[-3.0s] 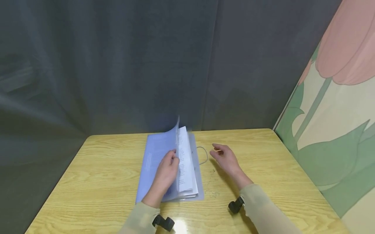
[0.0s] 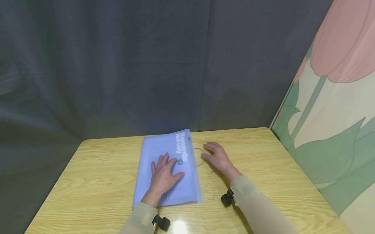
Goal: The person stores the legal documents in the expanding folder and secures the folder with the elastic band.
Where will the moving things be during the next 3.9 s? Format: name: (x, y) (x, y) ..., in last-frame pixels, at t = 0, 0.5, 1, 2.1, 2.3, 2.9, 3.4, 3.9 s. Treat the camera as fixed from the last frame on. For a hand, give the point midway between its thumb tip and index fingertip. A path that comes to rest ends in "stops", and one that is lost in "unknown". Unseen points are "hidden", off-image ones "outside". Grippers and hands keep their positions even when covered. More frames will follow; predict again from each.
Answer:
right hand: (207, 150) (207, 151) (205, 150) (206, 153) (206, 152) (208, 160) (206, 156) (203, 156)

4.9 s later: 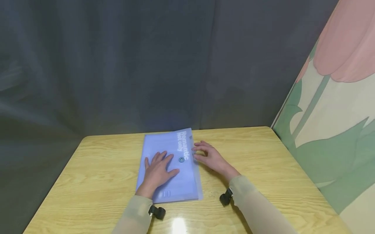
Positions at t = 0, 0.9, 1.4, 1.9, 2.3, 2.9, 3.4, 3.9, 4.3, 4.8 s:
right hand: (197, 153) (193, 154) (192, 155) (190, 157) (187, 158) stops

